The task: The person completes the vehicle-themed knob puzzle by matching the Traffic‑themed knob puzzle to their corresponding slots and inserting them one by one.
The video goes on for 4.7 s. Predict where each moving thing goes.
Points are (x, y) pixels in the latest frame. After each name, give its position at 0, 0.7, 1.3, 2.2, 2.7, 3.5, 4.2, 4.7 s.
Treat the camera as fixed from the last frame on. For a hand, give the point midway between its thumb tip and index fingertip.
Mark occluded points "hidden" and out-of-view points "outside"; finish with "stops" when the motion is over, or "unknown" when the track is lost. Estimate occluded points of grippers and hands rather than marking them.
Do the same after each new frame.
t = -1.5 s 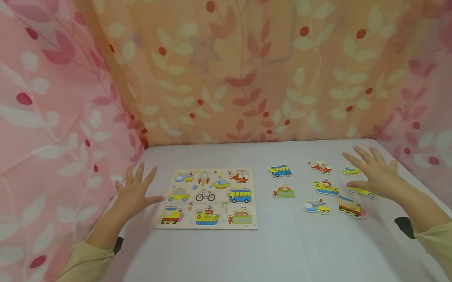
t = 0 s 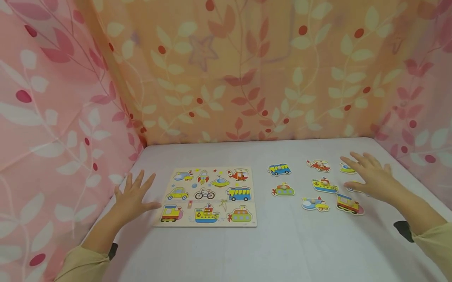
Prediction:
airplane puzzle piece: (315, 204) (315, 204) (315, 204) (312, 204) (305, 196) (280, 186) (262, 178) (243, 177)
left hand: (156, 192) (159, 211) stops
right hand: (343, 172) (323, 192) (316, 198) (312, 203) (303, 194) (277, 182) (259, 175) (242, 173)

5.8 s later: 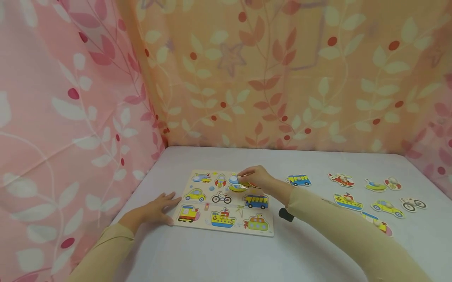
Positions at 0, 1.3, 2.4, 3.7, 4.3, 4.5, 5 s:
airplane puzzle piece: (239, 182) (218, 179) (204, 178) stops
right hand: (237, 178) (216, 175) (203, 174) (206, 173) (234, 165) (242, 166) (259, 167)

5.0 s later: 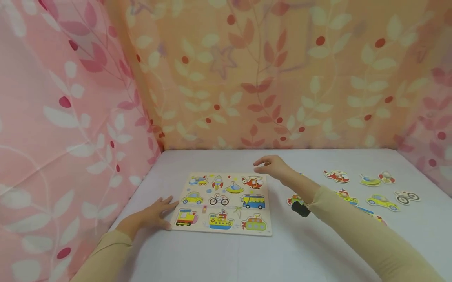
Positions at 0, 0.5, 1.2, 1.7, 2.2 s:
right hand: (254, 167) (270, 173) (302, 170) (312, 170) (323, 171)

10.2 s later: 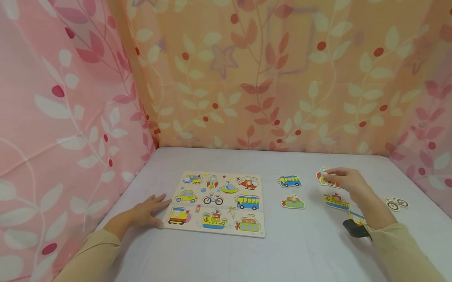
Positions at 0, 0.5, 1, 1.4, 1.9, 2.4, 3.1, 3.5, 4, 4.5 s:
rocket puzzle piece: (324, 175) (311, 173) (295, 174) (281, 174) (269, 174) (256, 175) (239, 177) (231, 179) (224, 180) (214, 181)
right hand: (325, 175) (311, 172) (294, 173) (279, 174) (267, 174) (255, 174) (237, 177) (230, 179) (223, 180) (216, 179)

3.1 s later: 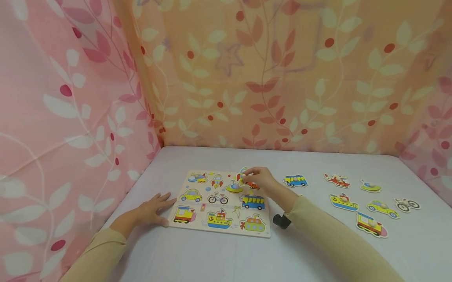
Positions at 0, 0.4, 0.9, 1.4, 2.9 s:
rocket puzzle piece: (244, 176) (236, 178) (229, 179) (219, 180) (217, 180)
right hand: (242, 176) (234, 178) (228, 179) (221, 179) (222, 178)

